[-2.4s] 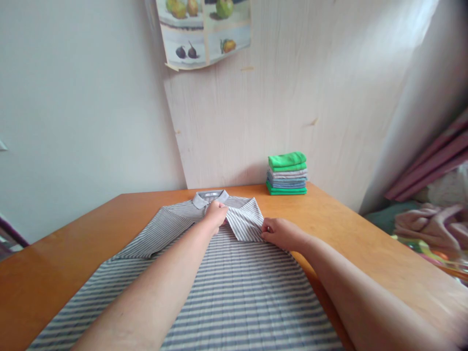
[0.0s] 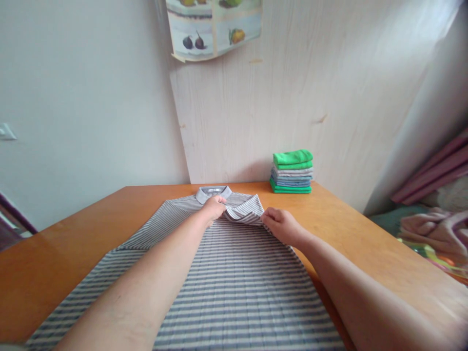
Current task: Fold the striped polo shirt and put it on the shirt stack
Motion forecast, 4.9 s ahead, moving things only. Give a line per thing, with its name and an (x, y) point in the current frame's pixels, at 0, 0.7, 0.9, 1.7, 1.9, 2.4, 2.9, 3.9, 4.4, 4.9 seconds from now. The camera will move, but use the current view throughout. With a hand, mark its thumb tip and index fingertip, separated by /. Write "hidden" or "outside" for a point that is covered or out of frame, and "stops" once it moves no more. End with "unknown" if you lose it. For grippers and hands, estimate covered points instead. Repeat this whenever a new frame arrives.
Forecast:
grey striped polo shirt: (216, 277) (215, 277) (214, 275) (215, 276) (214, 276) (215, 275) (215, 275) (223, 268) (226, 268) (228, 269)
left hand: (227, 210)/(227, 203) (229, 207)/(227, 204) (227, 213)/(225, 204) (229, 211)/(226, 205) (229, 213)/(226, 205) (230, 213)/(226, 206) (228, 215)/(227, 207) (250, 200)/(253, 200) (257, 198)/(254, 193) (256, 197)/(254, 192)
right hand: (264, 218)/(267, 226) (271, 219)/(275, 225) (271, 226)/(277, 229) (273, 233)/(280, 234) (279, 233)/(284, 233) (279, 231)/(284, 232) (277, 231)/(271, 224) (287, 228)/(289, 231) (289, 231)/(287, 232) (292, 236)/(287, 236)

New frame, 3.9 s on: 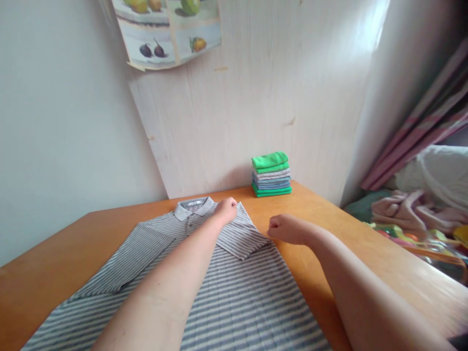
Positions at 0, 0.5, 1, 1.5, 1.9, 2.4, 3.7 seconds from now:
left hand: (234, 209)/(237, 209) (241, 206)/(238, 200) (240, 204)/(238, 200) (237, 203)/(241, 203) (246, 210)/(245, 210) (244, 210)/(246, 211) (246, 217)/(246, 215)
right hand: (273, 235)/(275, 239) (274, 238)/(273, 239) (279, 243)/(274, 243) (265, 226)/(272, 232) (263, 235)/(270, 238) (263, 234)/(268, 239) (264, 225)/(262, 225)

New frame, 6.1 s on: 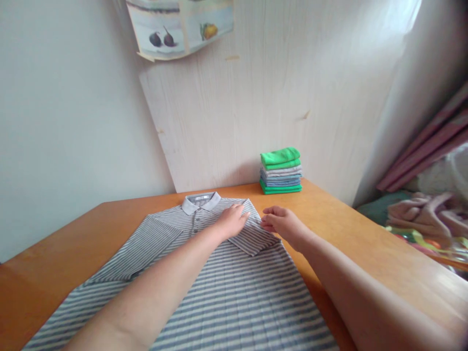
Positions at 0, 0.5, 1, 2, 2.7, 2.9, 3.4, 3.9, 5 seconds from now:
left hand: (250, 214)/(248, 210) (256, 236)/(256, 225) (252, 251)/(253, 248) (252, 243)/(252, 241) (254, 251)/(252, 250) (251, 243)/(252, 243) (244, 215)/(247, 215) (260, 210)/(255, 203) (263, 212)/(255, 203)
right hand: (264, 220)/(263, 215) (265, 226)/(264, 224) (264, 227)/(262, 223) (263, 240)/(262, 242) (271, 240)/(270, 238) (270, 232)/(266, 230) (261, 232)/(264, 230) (257, 242)/(258, 221) (262, 219)/(263, 223)

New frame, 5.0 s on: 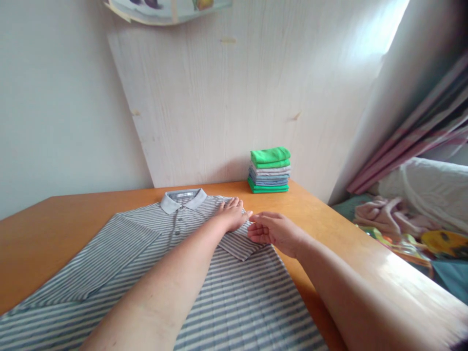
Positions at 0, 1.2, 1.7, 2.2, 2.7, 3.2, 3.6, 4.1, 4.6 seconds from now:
left hand: (252, 212)/(243, 202) (240, 205)/(230, 198) (241, 205)/(230, 197) (241, 208)/(232, 199) (170, 217)/(167, 212) (149, 236)/(142, 223) (155, 237)/(148, 223) (163, 220)/(157, 210) (165, 218)/(158, 209)
right hand: (253, 220)/(254, 225) (248, 220)/(250, 226) (250, 228)/(251, 232) (244, 225)/(248, 232) (252, 222)/(249, 224) (225, 223)/(229, 213) (213, 231)/(219, 216) unknown

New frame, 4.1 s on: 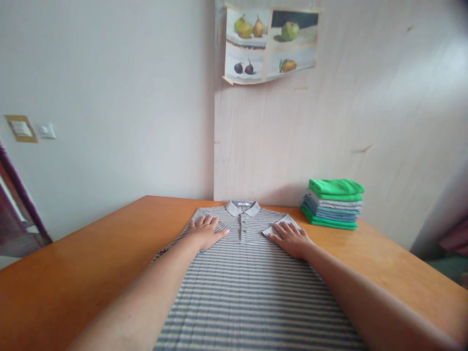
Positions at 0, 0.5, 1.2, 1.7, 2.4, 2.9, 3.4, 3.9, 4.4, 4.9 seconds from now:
grey striped polo shirt: (243, 281) (243, 281) (243, 281) (243, 281) (243, 281) (243, 281) (243, 281) (246, 286) (247, 293) (244, 317)
left hand: (227, 230)/(218, 219) (228, 229)/(219, 218) (209, 266)/(203, 243) (204, 302)/(196, 265) (194, 313)/(188, 273) (186, 314)/(186, 278) outside outside outside unknown

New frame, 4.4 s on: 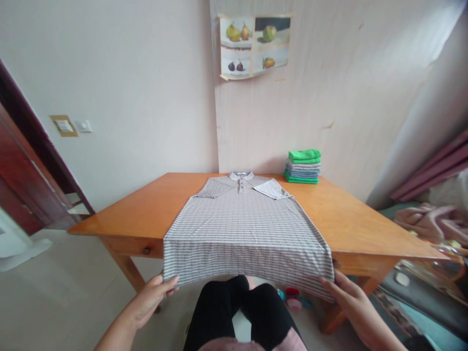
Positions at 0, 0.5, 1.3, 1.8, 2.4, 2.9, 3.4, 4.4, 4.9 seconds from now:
grey striped polo shirt: (244, 220) (242, 227) hidden hidden (242, 195) (239, 198) (240, 207) stops
left hand: (181, 277)/(184, 274) (159, 274)/(168, 267) unknown
right hand: (324, 279)/(315, 269) (349, 284)/(342, 276) unknown

